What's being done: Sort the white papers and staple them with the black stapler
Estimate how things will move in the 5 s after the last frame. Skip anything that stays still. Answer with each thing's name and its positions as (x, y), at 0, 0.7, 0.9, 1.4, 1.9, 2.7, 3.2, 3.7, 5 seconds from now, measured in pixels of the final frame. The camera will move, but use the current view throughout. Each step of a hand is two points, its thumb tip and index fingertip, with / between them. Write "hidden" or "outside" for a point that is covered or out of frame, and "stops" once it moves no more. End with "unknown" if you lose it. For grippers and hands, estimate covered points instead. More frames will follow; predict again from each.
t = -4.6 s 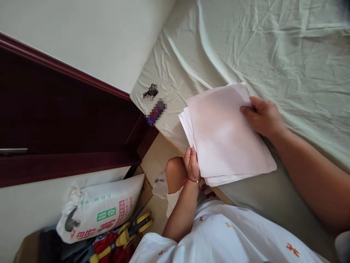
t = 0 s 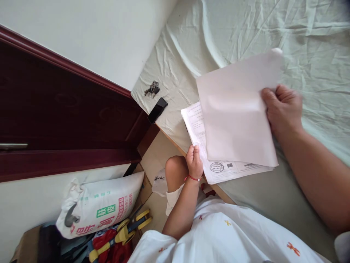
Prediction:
stack of white papers: (230, 130) (228, 131) (227, 134) (227, 134) (226, 135) (219, 141) (221, 136) (222, 141) (202, 116)
left hand: (196, 146)/(200, 152) (196, 145)/(201, 152) (196, 146)/(200, 151) (196, 146)/(200, 152) (197, 147)/(201, 152) (192, 148)/(194, 149) (194, 148)/(196, 149) (196, 143)/(196, 141) (184, 141)/(175, 130)

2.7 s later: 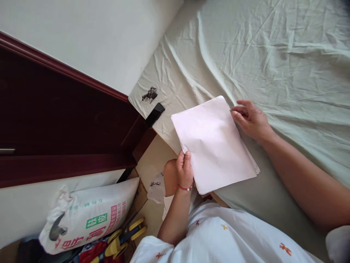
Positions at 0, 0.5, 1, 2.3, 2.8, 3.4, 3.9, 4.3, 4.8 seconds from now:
stack of white papers: (214, 145) (216, 140) (217, 145) (198, 121) (203, 135) (206, 141) (213, 139) (226, 149) (226, 140)
left hand: (189, 152)/(191, 153) (190, 152)/(192, 153) (192, 147)/(193, 145) (181, 146)/(172, 135) (190, 150)/(188, 138) (192, 148)/(192, 145) (172, 154)/(171, 145) unknown
right hand: (230, 115)/(233, 104) (225, 129)/(224, 126) (224, 131)/(218, 124) (222, 137)/(217, 124) (222, 142)/(220, 141) (260, 150)/(236, 143) (241, 152)/(244, 148) (246, 156)/(245, 148) (247, 145)/(250, 137)

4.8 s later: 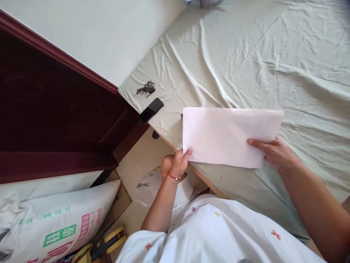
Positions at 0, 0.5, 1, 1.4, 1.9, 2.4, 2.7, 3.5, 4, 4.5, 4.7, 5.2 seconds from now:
stack of white papers: (229, 136) (230, 145) (234, 144) (226, 145) (228, 149) (226, 153) (227, 156) (225, 155) (224, 152) (229, 153) (230, 153) (232, 156)
left hand: (192, 148)/(196, 147) (195, 153)/(190, 165) (190, 144)/(193, 142) (199, 143)/(202, 138) (206, 149)/(207, 143) (196, 141)/(199, 140) (199, 140)/(203, 141) (198, 141)/(202, 142) (194, 136)/(197, 135) (189, 129)/(192, 126) (188, 127)/(192, 129) (194, 130)/(192, 135)

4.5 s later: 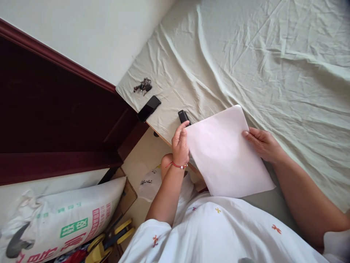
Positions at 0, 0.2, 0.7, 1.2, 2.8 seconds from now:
stack of white papers: (227, 152) (229, 152) (231, 155) (233, 158) (232, 161)
left hand: (184, 128)/(189, 124) (184, 127)/(189, 128) (191, 128)/(190, 134) (189, 133)/(183, 134) unknown

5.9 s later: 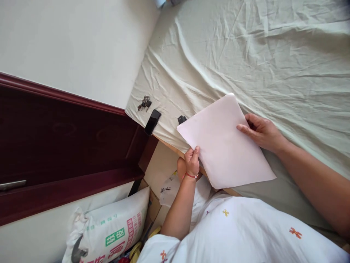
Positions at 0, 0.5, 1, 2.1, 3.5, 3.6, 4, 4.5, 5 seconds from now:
left hand: (197, 147)/(197, 156) (196, 147)/(198, 150) (191, 145)/(195, 148) (191, 146)/(192, 142) (188, 146)/(192, 143) (189, 146)/(192, 144) (189, 146)/(192, 141) (189, 147)/(192, 142) (194, 148)/(194, 141)
right hand: (236, 126)/(243, 129) (237, 126)/(239, 130) (239, 125)/(240, 127) (262, 107)/(262, 100) (239, 128)/(242, 131) (240, 128)/(241, 131) unknown

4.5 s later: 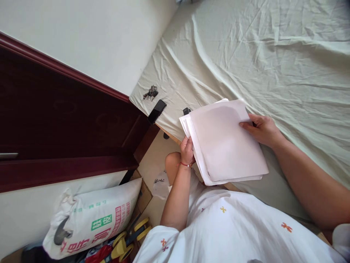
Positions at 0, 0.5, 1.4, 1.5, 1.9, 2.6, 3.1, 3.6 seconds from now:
stack of white papers: (225, 142) (227, 140) (228, 134) (228, 131) (220, 139) (229, 140) (224, 140) (228, 135)
right hand: (241, 125)/(243, 128) (242, 123)/(248, 128) (247, 119)/(247, 119) (252, 114)/(254, 112) unknown

